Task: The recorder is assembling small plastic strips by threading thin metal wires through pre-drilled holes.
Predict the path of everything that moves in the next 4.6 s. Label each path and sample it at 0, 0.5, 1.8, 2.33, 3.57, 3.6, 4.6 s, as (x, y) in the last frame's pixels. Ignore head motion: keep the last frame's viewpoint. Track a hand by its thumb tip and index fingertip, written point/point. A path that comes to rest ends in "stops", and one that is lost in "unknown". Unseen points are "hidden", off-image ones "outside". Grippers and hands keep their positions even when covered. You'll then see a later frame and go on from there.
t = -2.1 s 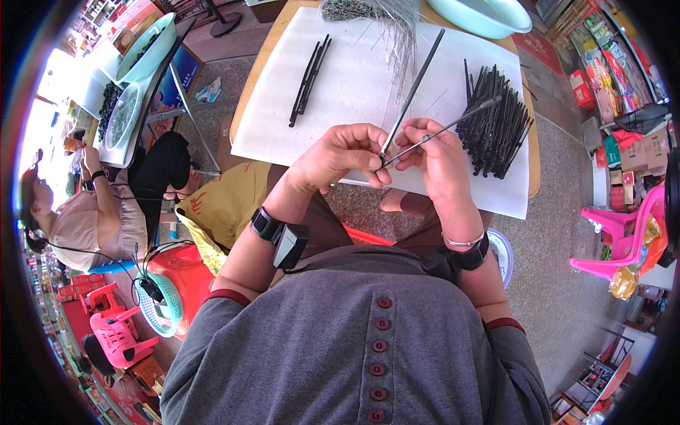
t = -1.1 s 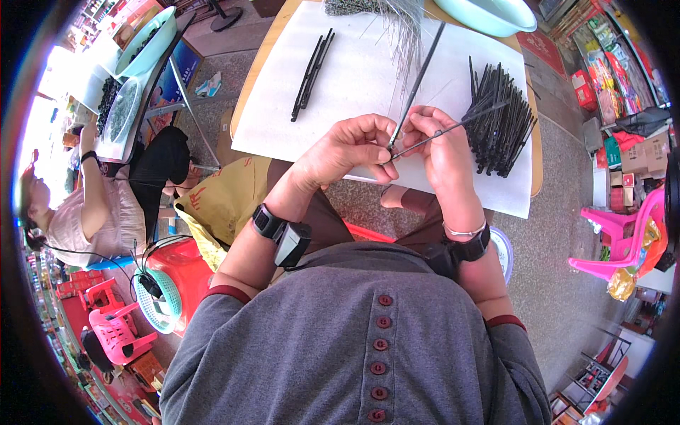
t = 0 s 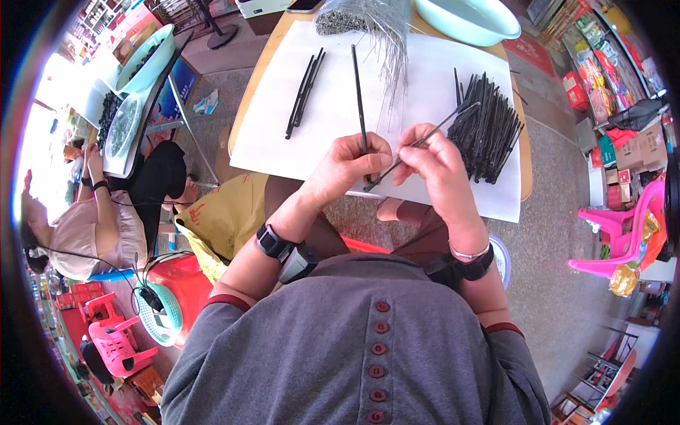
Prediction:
hinged black plastic strip: (382, 174) (393, 173) (402, 162) (414, 133) hidden hidden hidden
hinged black plastic strip: (300, 96) (300, 96) (300, 96) (300, 96) (363, 109) (364, 109) (334, 94)
left hand: (385, 157)/(387, 154) (393, 165)/(397, 161) (395, 171)/(403, 158) (399, 172)/(402, 160) (332, 161)/(335, 155) (335, 158)/(339, 152) (340, 131)/(341, 126)
right hand: (408, 150)/(404, 140) (421, 148)/(414, 142) (417, 144)/(417, 139) (409, 139)/(419, 123) (348, 132)/(347, 125) (355, 128)/(354, 121) (434, 95)/(432, 93)

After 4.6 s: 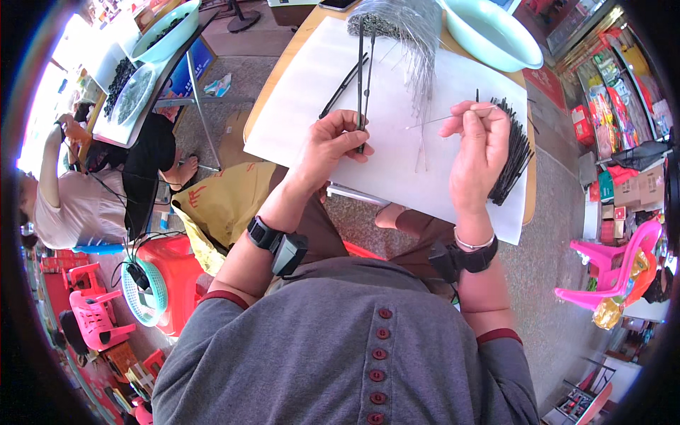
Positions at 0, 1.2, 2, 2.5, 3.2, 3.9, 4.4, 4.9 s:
hinged black plastic strip: (363, 96) (376, 144) (376, 150) (373, 145) (382, 147) (409, 136) (525, 162) hidden
hinged black plastic strip: (342, 86) (342, 86) (342, 86) (342, 86) (342, 86) (342, 86) (351, 83) (325, 101)
thin metal wire: (452, 117) (419, 120) (418, 126) (428, 112) hidden hidden hidden hidden
left hand: (364, 133)/(364, 128) (370, 158)/(375, 144) (366, 162)/(376, 148) (376, 149)/(370, 149) (383, 155)/(386, 150) (390, 173)/(386, 160) (334, 117)/(324, 103) (311, 107)/(315, 109)
right hand: (462, 114)/(461, 111) (410, 124)/(406, 121) (405, 125)/(403, 121) (409, 135)/(404, 124) (406, 140)/(399, 137) (406, 141)/(413, 136) (521, 155)/(524, 154) (424, 149)/(433, 151)

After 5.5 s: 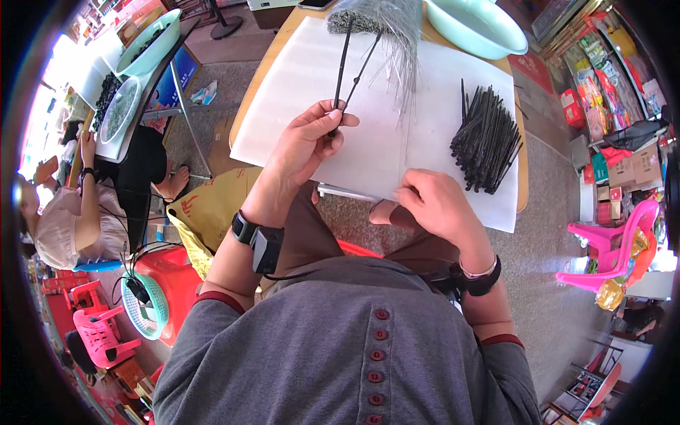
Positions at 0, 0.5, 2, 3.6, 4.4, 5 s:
hinged black plastic strip: (343, 93) (342, 97) (356, 126) (363, 149) (355, 152) (367, 154)
thin metal wire: hidden hidden (439, 104) (400, 116) (403, 124) hidden
left hand: (334, 110)/(341, 108) (330, 116)/(339, 113) (347, 134)/(357, 119) (352, 150)/(368, 133) (355, 139)/(361, 138) (373, 153)/(373, 155)
right hand: (408, 186)/(414, 186) (394, 158)/(388, 143) (427, 105)/(425, 101) (395, 114)/(390, 115) (390, 132)/(385, 130) (404, 138)/(397, 133)

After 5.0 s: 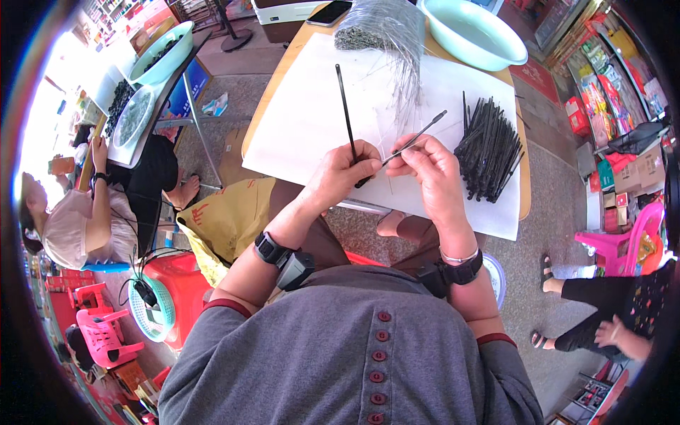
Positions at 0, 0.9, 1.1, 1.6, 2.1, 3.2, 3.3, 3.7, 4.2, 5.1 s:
hinged black plastic strip: (372, 166) (444, 122) hidden hidden hidden hidden hidden hidden hidden hidden
bundle of wired black plastic strips: (488, 150) (488, 150) (488, 150) (493, 144) (545, 113) (529, 144) (521, 140) (507, 130) (513, 132) (486, 7)
left hand: (378, 165)/(378, 167) (454, 142)/(445, 138) (474, 135)/(449, 135) (499, 144)/(486, 146) (510, 151)/(504, 88) (498, 181)/(496, 121) (495, 180)/(495, 121) (480, 174)/(484, 129) (488, 181)/(483, 116) (343, 108)/(344, 96)
right hand: (407, 150)/(400, 145) (498, 145)/(498, 143) (525, 158)/(521, 161) (500, 121)/(487, 134) (516, 120)/(529, 100) (509, 153)/(521, 123) (492, 149)/(514, 116) (484, 147)/(518, 104) (492, 128)/(504, 110) (471, 1)/outside

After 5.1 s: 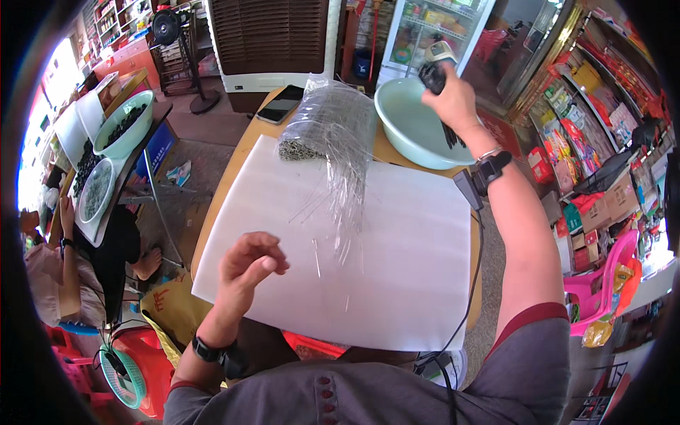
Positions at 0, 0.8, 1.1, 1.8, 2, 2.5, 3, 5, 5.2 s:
bundle of wired black plastic strips: (442, 101) (430, 140) (434, 147) stops
yellow woven sack: (173, 309) (173, 309) (173, 309) (197, 324) (198, 325) (196, 323) (182, 332) (217, 322) (213, 323)
left hand: (274, 260)/(276, 242) (224, 269)/(227, 258) (179, 283)/(184, 276) (189, 341)/(186, 339) (197, 350)/(191, 352) (184, 318)/(186, 315) (206, 311)/(200, 305) unknown
right hand: (427, 92)/(440, 66) (427, 136)/(432, 129) (447, 119)/(449, 116) (309, 335)/(306, 333) (279, 358)/(277, 357) (249, 348)/(246, 345) (224, 306)/(217, 288) (230, 358)/(232, 355) (212, 341)/(214, 332)

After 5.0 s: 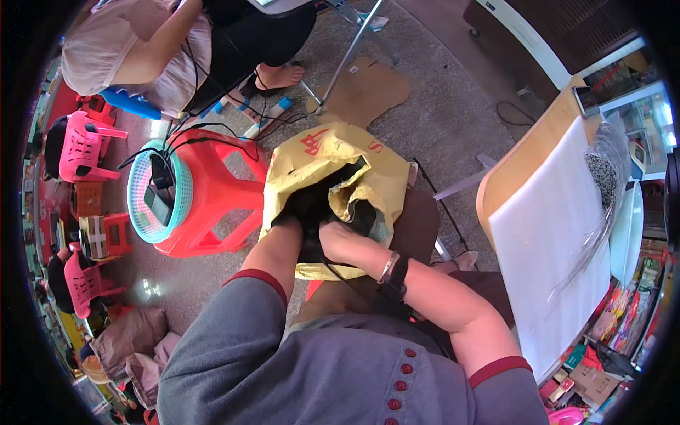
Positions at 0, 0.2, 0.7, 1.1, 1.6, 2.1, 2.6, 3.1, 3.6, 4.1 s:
large bundle of black plastic strips: hidden hidden hidden hidden hidden hidden (333, 200) (328, 184) (322, 227) hidden
right hand: (327, 241)/(328, 238) (324, 213)/(329, 202) unknown

